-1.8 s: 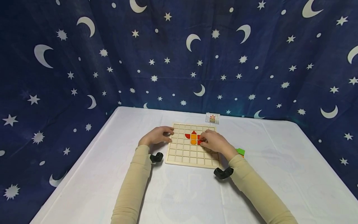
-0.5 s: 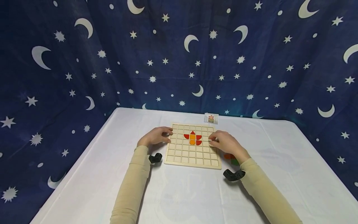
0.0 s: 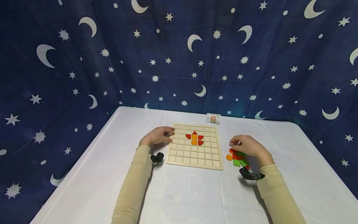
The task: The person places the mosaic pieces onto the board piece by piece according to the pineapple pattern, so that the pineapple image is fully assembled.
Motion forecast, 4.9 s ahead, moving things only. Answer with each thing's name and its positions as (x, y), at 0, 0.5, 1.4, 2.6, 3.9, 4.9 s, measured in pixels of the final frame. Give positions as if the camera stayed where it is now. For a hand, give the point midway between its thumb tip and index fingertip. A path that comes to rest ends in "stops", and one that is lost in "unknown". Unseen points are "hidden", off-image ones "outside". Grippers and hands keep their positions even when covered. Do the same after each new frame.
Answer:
red quarter-circle piece: (232, 151) (231, 148) (226, 147) (224, 147) (188, 141) (188, 142)
right hand: (232, 148) (232, 151) (227, 147) (225, 147) (189, 142) (193, 142)

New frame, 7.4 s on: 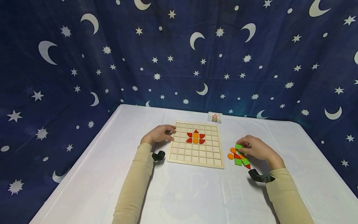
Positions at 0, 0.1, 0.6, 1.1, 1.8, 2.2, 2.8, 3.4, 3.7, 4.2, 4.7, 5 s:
green square piece: (239, 147) (236, 146) (215, 145) (200, 146) (195, 147) stops
orange round piece: (233, 150) (233, 150) (233, 150) (233, 150) (233, 150) (233, 150) (233, 150) (233, 150) (232, 150) (229, 148) (215, 145) (197, 147)
right hand: (239, 148) (236, 148) (216, 147) (200, 147) (195, 148) (195, 148) (211, 146) (235, 152) (234, 152) (230, 150) (216, 146) (198, 149)

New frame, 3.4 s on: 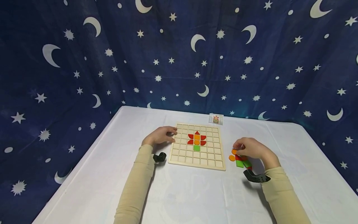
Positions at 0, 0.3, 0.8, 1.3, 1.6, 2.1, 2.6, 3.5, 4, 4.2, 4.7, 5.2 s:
orange round piece: (234, 152) (233, 152) (230, 149) (216, 147) (198, 148) (190, 147) stops
orange round piece: (232, 158) (232, 158) (232, 158) (232, 158) (232, 158) (232, 158) (232, 158) (232, 158) (232, 158) (232, 158) (231, 157) (219, 152)
right hand: (237, 153) (235, 154) (231, 152) (217, 148) (199, 150) (190, 148) (190, 148) (236, 154) (235, 158) (233, 159) (231, 159) (221, 154)

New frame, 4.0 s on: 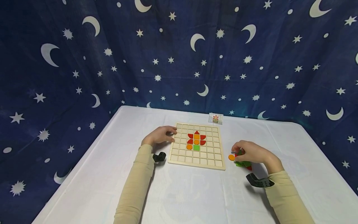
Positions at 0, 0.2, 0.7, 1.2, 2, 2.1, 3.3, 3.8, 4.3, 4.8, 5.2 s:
orange round piece: (232, 157) (231, 157) (230, 157) (219, 152) (203, 148) stops
right hand: (235, 158) (233, 159) (231, 159) (221, 153) (204, 150) (204, 150) (212, 146) (244, 153) (247, 161) stops

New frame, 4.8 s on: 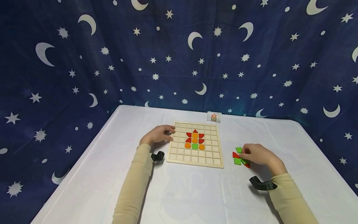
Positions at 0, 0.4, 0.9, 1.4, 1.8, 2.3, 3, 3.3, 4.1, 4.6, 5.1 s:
orange round piece: (242, 156) (241, 156) (238, 152) (216, 148) (197, 151) (194, 152) stops
green square piece: (239, 150) (239, 150) (239, 150) (239, 150) (239, 150) (239, 150) hidden hidden (237, 147) (222, 143) (192, 151)
right hand: (244, 158) (244, 159) (240, 155) (217, 150) (198, 152) (195, 154) (212, 147) (230, 144) (238, 148) (222, 144) (192, 151)

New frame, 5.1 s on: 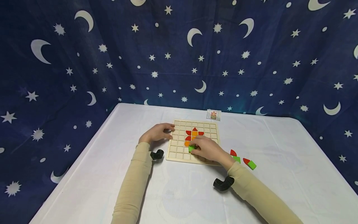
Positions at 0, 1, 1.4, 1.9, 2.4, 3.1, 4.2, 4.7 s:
green square piece: (252, 165) (252, 165) (252, 165) (252, 165) (251, 163) (248, 148) (221, 145) (203, 151)
right hand: (191, 150) (188, 151) (215, 142) (248, 160) (250, 162) (247, 149) (222, 146) (203, 152)

